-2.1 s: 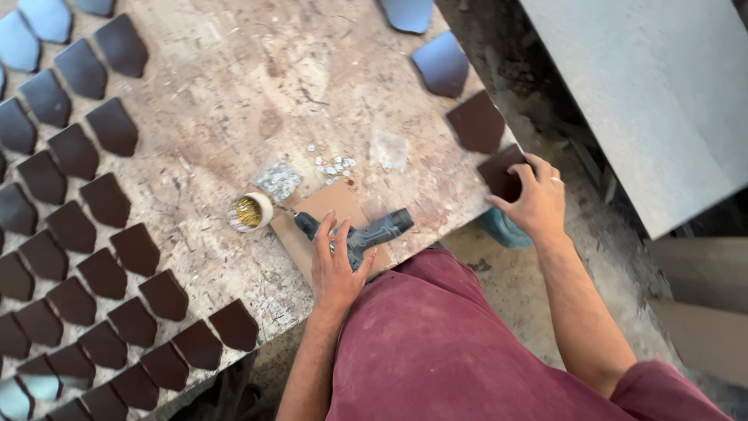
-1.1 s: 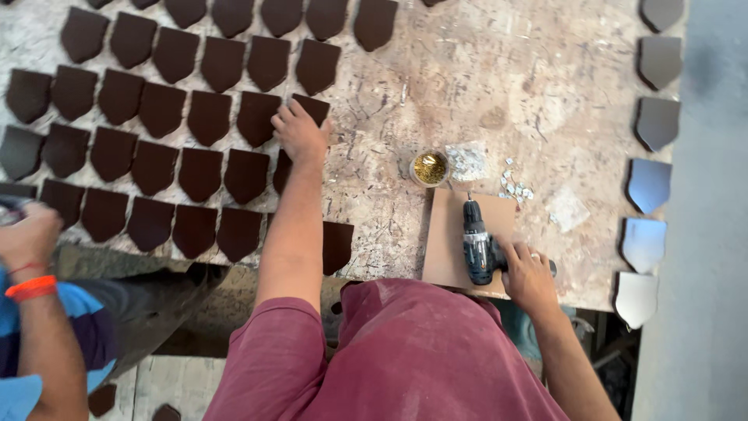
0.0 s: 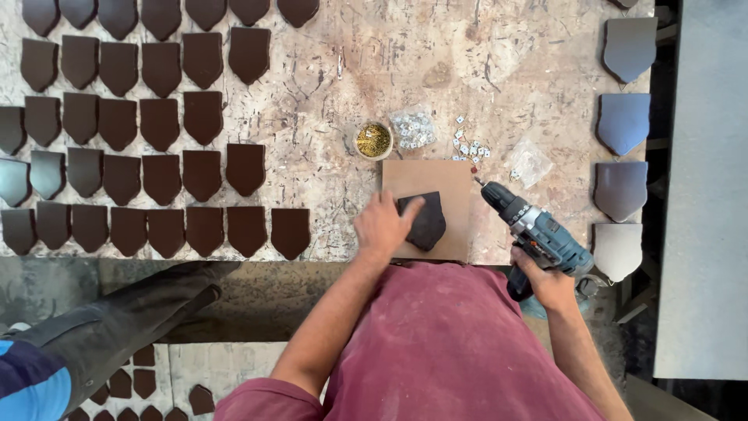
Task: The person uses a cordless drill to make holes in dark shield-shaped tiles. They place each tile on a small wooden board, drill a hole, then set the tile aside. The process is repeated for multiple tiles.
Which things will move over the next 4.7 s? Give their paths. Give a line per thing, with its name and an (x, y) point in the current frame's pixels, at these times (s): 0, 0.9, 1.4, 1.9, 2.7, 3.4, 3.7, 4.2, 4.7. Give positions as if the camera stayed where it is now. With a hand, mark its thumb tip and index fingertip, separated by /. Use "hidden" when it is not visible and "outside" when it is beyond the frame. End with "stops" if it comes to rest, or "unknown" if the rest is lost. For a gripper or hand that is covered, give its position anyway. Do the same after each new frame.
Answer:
teal cordless drill: (542, 237) (525, 232) (515, 229) (496, 242) (494, 248) (468, 207) (467, 198) (477, 201) (475, 202)
dark shield-shaped tile: (424, 220) (439, 225) stops
small brass screw: hidden hidden hidden (425, 190) (426, 194) (409, 158) (410, 156) (419, 155) (421, 158)
left hand: (412, 201)/(387, 194) (406, 149)/(408, 142) (399, 157)/(404, 155) (411, 181)/(417, 180) (417, 186)/(421, 187) (403, 157)/(405, 159) (407, 164)/(410, 159) (413, 160)/(415, 135) (422, 170)/(427, 152)

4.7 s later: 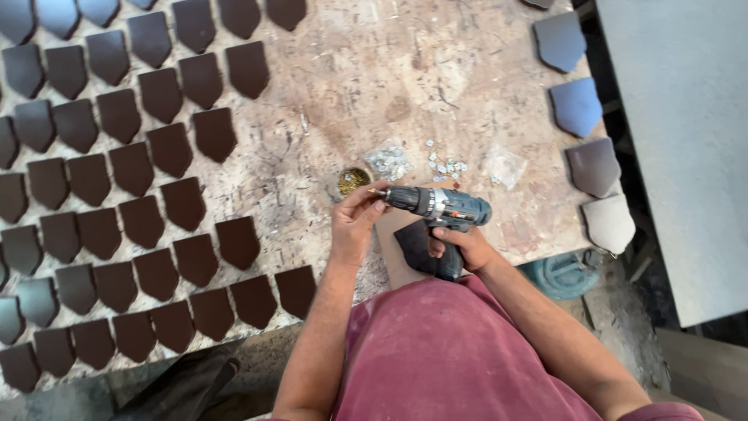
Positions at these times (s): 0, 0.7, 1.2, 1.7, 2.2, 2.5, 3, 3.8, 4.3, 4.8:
teal cordless drill: (446, 209) (446, 209) (447, 209) (459, 218) (553, 216) (625, 227) (634, 229) (559, 261) (523, 262) (491, 257)
dark shield-shaped tile: (414, 246) (414, 246) (414, 246) (414, 246) (414, 246) (414, 246) (414, 246) (414, 246) (409, 222) (415, 222)
small brass screw: (376, 192) (375, 195) (376, 193) (389, 188) (496, 163) (562, 174) (557, 180) (481, 227) (446, 241) (430, 249)
small metal hanger: hidden hidden hidden hidden hidden hidden (425, 139) (423, 241) (423, 249) (427, 249)
left hand: (381, 203)/(381, 185) (370, 199)/(376, 192) (368, 191)/(375, 190) (385, 187)/(394, 184) (425, 150)/(441, 134) (420, 148)/(426, 144) (417, 138)/(424, 129) (422, 245)/(423, 241) (425, 254)/(422, 247) (430, 252)/(425, 245)
right hand: (435, 231)/(428, 231) (436, 231)/(429, 230) (436, 231)/(429, 230) (441, 237)/(437, 233) (523, 231)/(520, 221) (587, 240)/(586, 229) (597, 242)/(594, 228) (534, 282)/(532, 269) (511, 280)/(511, 265) (492, 276)/(499, 259)

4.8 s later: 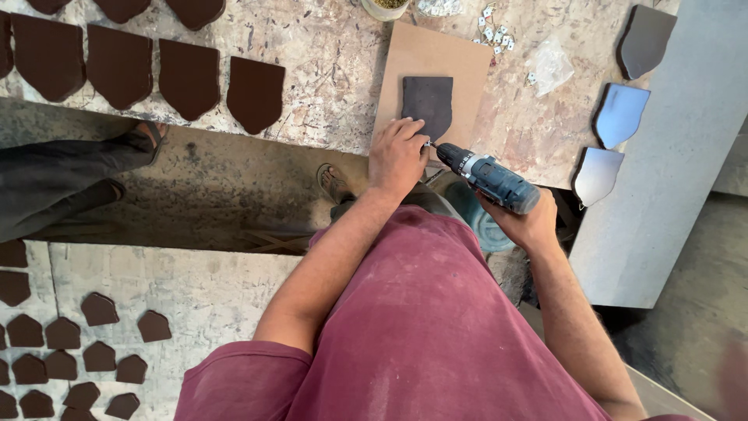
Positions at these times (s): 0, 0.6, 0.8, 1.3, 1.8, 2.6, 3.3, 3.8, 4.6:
teal cordless drill: (493, 181) (491, 168) (484, 166) (478, 149) (459, 146) (407, 155) stops
dark shield-shaped tile: (428, 106) (435, 107) (436, 104) (436, 99) (429, 117) (506, 83) outside outside outside
left hand: (427, 148)/(426, 138) (429, 150)/(432, 126) (428, 149)/(432, 123) (423, 147)/(429, 121) (442, 146)/(414, 85) (523, 130)/(513, 41) (425, 32)/outside (424, 10)/outside (416, 10)/outside
right hand: (480, 200)/(494, 188) (488, 186)/(500, 176) (491, 177)/(496, 169) (503, 157)/(496, 150) (504, 188)/(516, 155) (527, 125)/(516, 97) outside outside outside

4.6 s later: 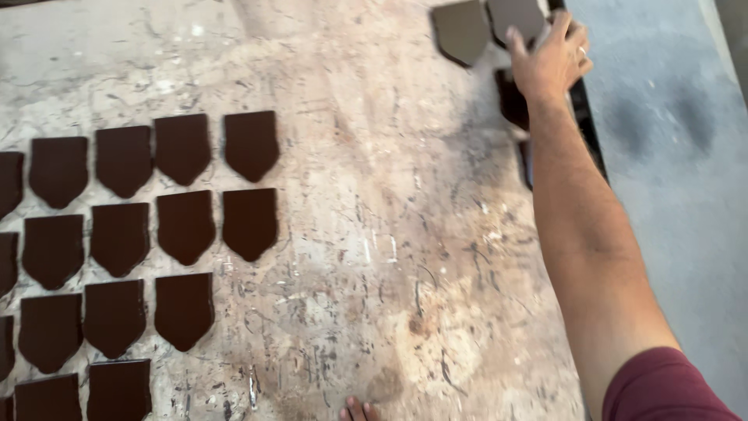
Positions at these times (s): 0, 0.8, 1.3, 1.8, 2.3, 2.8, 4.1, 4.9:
dark shield-shaped tile: (460, 32) (460, 32) (460, 32) (460, 32) (460, 32) (460, 32) (460, 32) outside
dark shield-shaped tile: (596, 242) (596, 242) (559, 231) (566, 243) stops
dark shield-shaped tile: (609, 327) (609, 327) (609, 327) (599, 325) (593, 323) stops
dark shield-shaped tile: (634, 417) (634, 417) (634, 417) (634, 417) (624, 420) (608, 400) stops
left hand: (368, 391)/(357, 387) (362, 395)/(352, 385) outside/(358, 379) outside/(367, 395) outside/(360, 393) outside/(354, 386) (401, 339)/(361, 319) (359, 341)/(331, 322)
right hand: (514, 38)/(549, 18) (517, 100)/(542, 53) (532, 229)/(567, 188) (560, 337)/(609, 306) outside/(624, 419) outside (494, 197)/(517, 165) (504, 0)/outside

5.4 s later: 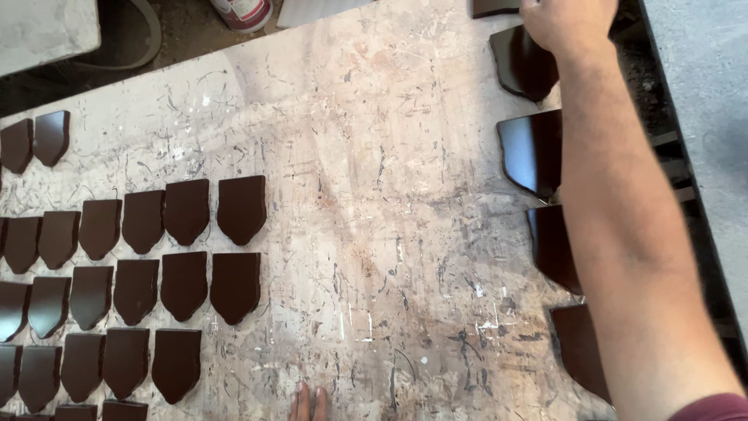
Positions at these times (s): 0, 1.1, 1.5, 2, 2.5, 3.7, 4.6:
dark shield-shaped tile: (497, 7) (481, 38) (481, 38) (481, 38) hidden hidden hidden
dark shield-shaped tile: (533, 152) (514, 169) (487, 140) (492, 138) (499, 143) (490, 195) (490, 195)
dark shield-shaped tile: (579, 349) (579, 349) (579, 349) (579, 349) (579, 349) (557, 388) (511, 307)
left hand: (342, 408)/(315, 384) outside/(315, 396) outside/(315, 403) outside/(314, 402) outside/(312, 406) outside/(303, 410) outside/(300, 413)
right hand: (519, 12)/outside (488, 140)/(548, 85) (502, 172)/(477, 129) (502, 170)/(504, 117) (505, 169)/(531, 108) (519, 341)/(577, 302) (531, 384)/(546, 328)

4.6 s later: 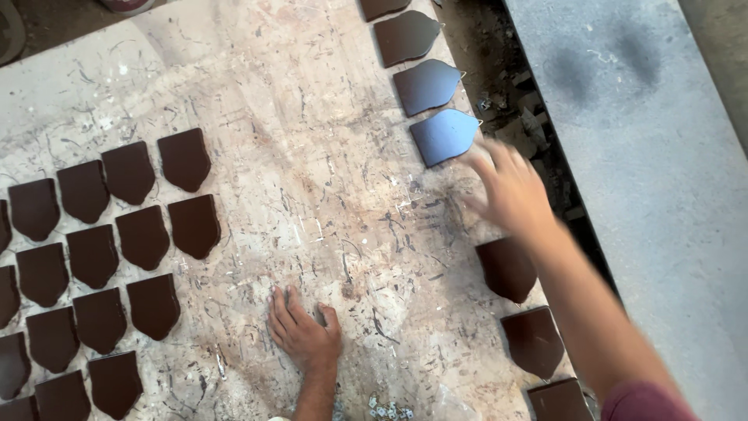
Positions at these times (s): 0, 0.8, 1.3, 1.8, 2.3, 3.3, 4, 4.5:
dark shield-shaped tile: (507, 268) (457, 184) (464, 176) stops
dark shield-shaped tile: (533, 340) (533, 340) (521, 324) (470, 224) (486, 230) stops
dark shield-shaped tile: (560, 402) (560, 402) (560, 402) (560, 402) (546, 397) (486, 296) (514, 288) (514, 288)
left hand: (320, 306)/(288, 286) (316, 298)/(284, 278) (314, 292)/(285, 273) (317, 296)/(286, 277) (310, 292)/(282, 277) (311, 314)/(281, 296) (316, 312)/(281, 288) outside
right hand: (461, 207)/(467, 163) (465, 209)/(438, 175) (500, 344)/(531, 304) (493, 229)/(454, 220) (532, 396)/(546, 334) (492, 325)/(468, 289) outside outside/(538, 386)

